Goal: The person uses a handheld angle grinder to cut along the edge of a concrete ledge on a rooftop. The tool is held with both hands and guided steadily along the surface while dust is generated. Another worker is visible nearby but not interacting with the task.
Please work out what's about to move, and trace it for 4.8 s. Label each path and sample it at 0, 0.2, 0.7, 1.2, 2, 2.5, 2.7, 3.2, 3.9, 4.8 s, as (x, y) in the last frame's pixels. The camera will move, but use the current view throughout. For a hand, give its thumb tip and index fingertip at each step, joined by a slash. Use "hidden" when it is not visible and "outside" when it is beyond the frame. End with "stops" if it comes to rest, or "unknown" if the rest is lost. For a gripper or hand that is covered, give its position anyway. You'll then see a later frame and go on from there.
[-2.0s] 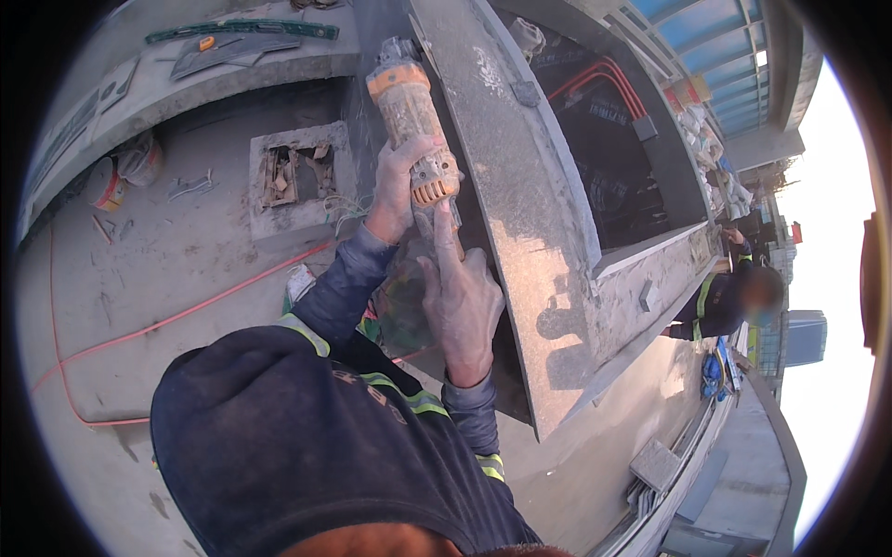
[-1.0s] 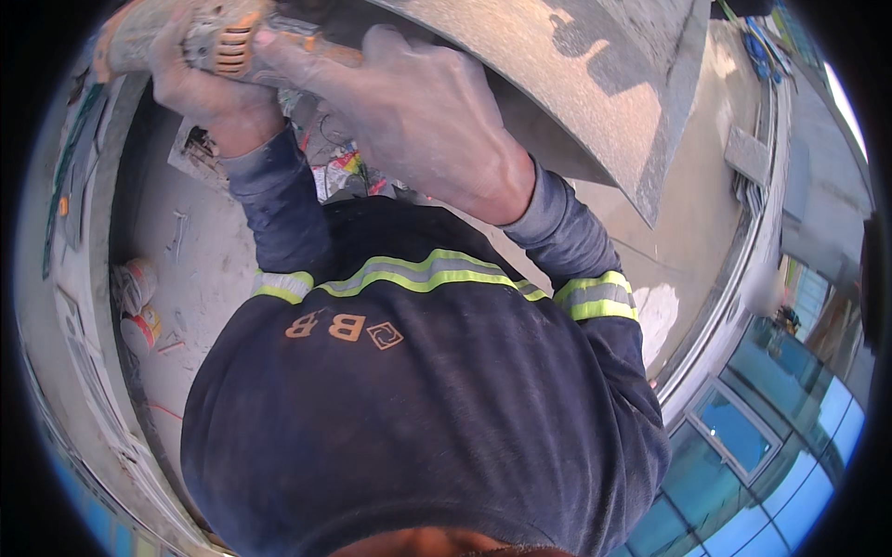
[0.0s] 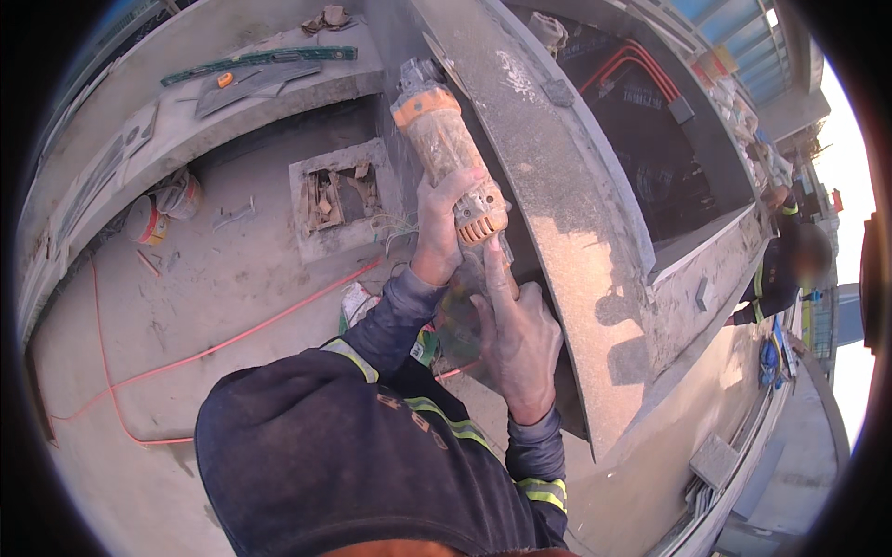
orange angle grinder: (450, 164) (447, 163) (449, 153) (454, 158) (456, 165) (454, 153) (453, 152) (452, 162) (456, 173) (458, 181)
left hand: (467, 171)/(477, 167) (467, 177)/(478, 173) (466, 161)/(477, 158) (476, 166)/(481, 158) (477, 173)/(485, 170) (471, 160)/(482, 157) (471, 161)/(482, 159) (471, 173)/(483, 170) (477, 183)/(486, 178) (476, 190)/(487, 186)
right hand: (482, 307)/(496, 240) (482, 311)/(496, 246) (482, 293)/(496, 230) (491, 302)/(504, 237) (490, 311)/(507, 247) (486, 294)/(501, 230) (486, 297)/(501, 232) (487, 309)/(501, 245) (491, 319)/(507, 254) (491, 325)/(506, 263)

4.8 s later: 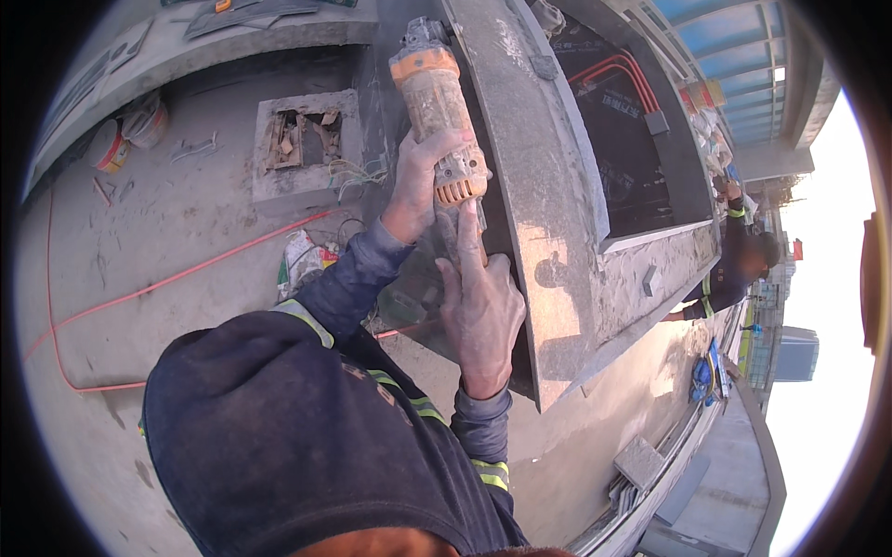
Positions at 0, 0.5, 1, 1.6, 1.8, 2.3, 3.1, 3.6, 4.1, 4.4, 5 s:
orange angle grinder: (442, 120) (441, 101) (434, 110) (441, 119) (439, 121) (438, 107) (441, 102) (439, 93) (442, 97) (440, 112) (442, 110)
left hand: (458, 130)/(467, 132) (454, 112)/(463, 114) (450, 132)/(461, 132) (458, 131)/(466, 131) (457, 138)/(464, 135) (456, 118)/(465, 119) (460, 112)/(468, 114) (459, 102)/(466, 99) (464, 108)/(469, 105) (469, 126)/(466, 118) (465, 121)/(468, 116)
right hand: (448, 266)/(474, 203) (446, 245)/(473, 180) (443, 267)/(470, 201) (448, 268)/(474, 205) (447, 272)/(475, 209) (445, 251)/(473, 188) (447, 244)/(476, 180) (444, 227)/(474, 164) (447, 236)/(478, 172) (447, 256)/(478, 193) (448, 254)/(479, 190)

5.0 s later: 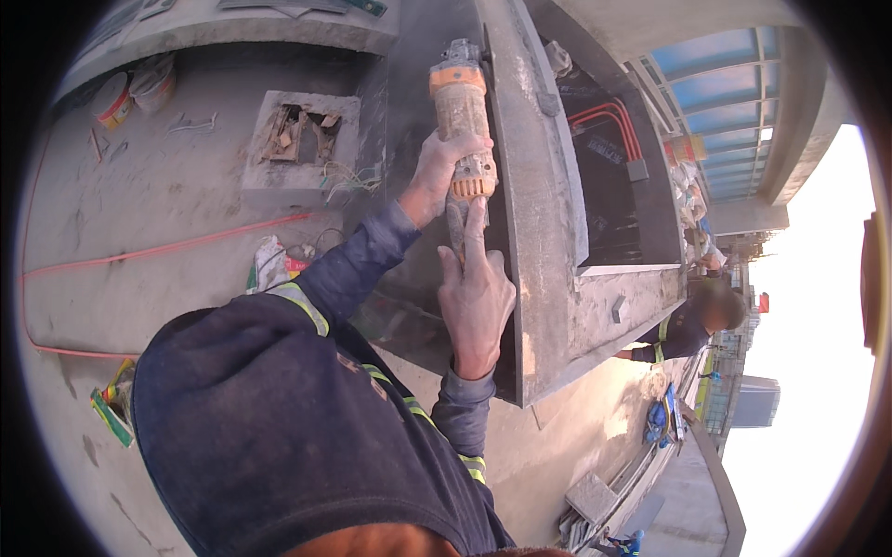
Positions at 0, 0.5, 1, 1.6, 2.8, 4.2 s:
orange angle grinder: (464, 125) (463, 120) (465, 140) (466, 144) (459, 149) (460, 159)
left hand: (482, 138)/(483, 136) (481, 133)/(483, 133) (486, 156)/(483, 151) (484, 156)/(485, 153) (476, 165)/(479, 165) (475, 175)/(479, 176)
right hand: (447, 256)/(486, 200) (448, 249)/(486, 194) (447, 278)/(486, 222) (447, 278)/(486, 223) (441, 284)/(480, 231) (440, 296)/(479, 243)

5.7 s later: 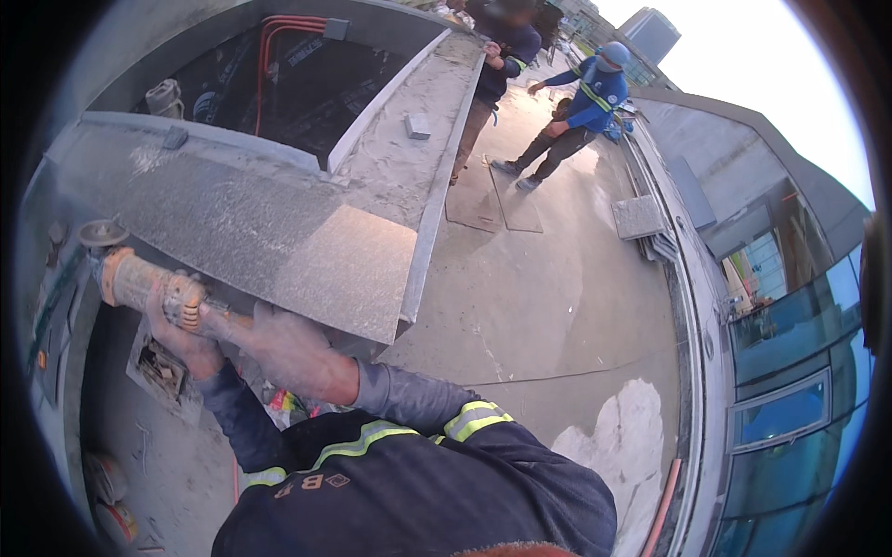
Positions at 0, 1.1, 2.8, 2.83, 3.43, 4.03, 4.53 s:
orange angle grinder: (156, 290) (162, 297) (172, 304) (170, 303) (170, 301) (159, 293) (146, 284)
left hand: (154, 292)/(167, 274) (175, 292)/(189, 274) (188, 298)/(196, 282) (186, 297)/(195, 280) (185, 293)/(194, 277) (170, 282)/(179, 268) (154, 268)/(164, 254)
right hand: (252, 342)/(209, 305) (280, 355)/(232, 310) (295, 366)/(247, 322) (292, 366)/(244, 321) (294, 360)/(244, 314) (273, 351)/(225, 302) (251, 339)/(202, 289)

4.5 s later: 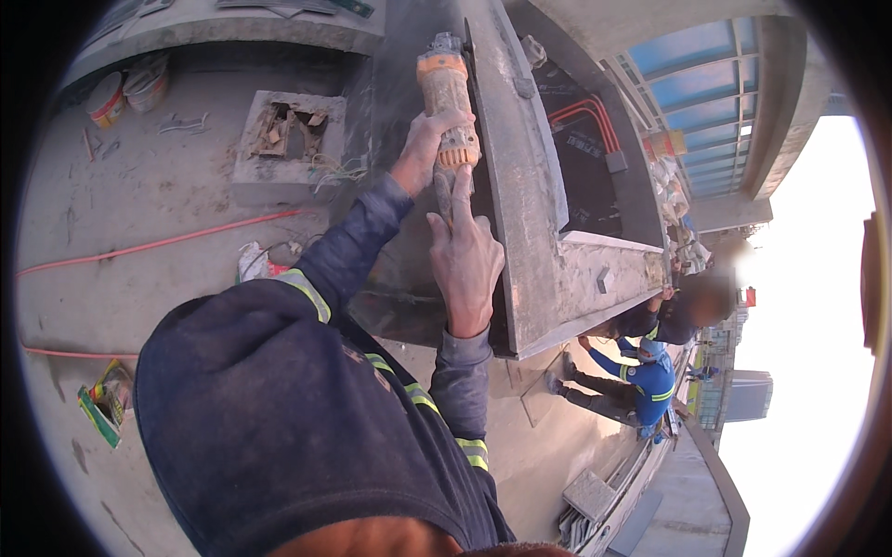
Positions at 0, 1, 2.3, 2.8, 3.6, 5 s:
left hand: (462, 113)/(467, 118) (469, 114)/(468, 114) (462, 100)/(469, 108) (471, 130)/(470, 129) (473, 138)/(472, 136) (468, 129)/(470, 131)
right hand: (434, 223)/(472, 168) (436, 221)/(472, 168) (436, 208)/(471, 157) (436, 243)/(473, 187) (435, 252)/(475, 196) (436, 244)/(475, 190)

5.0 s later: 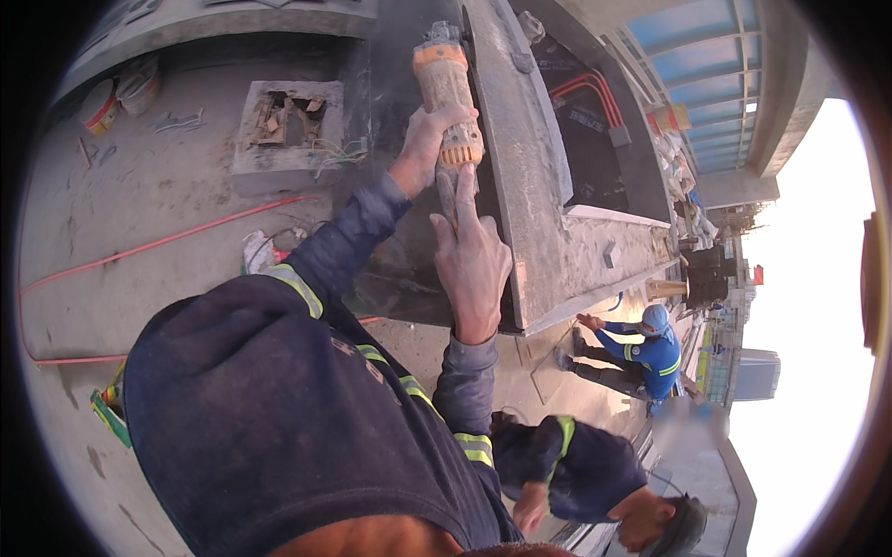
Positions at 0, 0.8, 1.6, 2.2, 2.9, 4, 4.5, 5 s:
orange angle grinder: (449, 100) (445, 99) (446, 113) (446, 135) (453, 125) (449, 146) (450, 132) (451, 144)
left hand: (465, 107)/(467, 109) (464, 110)/(467, 110) (462, 121)/(466, 126) (461, 141)/(465, 143) (468, 136)/(471, 139) (465, 159)/(467, 159) (464, 142)/(467, 142) (464, 157)/(468, 158)
right hand: (437, 224)/(474, 168) (435, 223)/(471, 168) (436, 239)/(473, 183) (436, 267)/(472, 212) (438, 259)/(475, 203) (435, 281)/(473, 228) (437, 260)/(474, 208) (436, 278)/(473, 226)

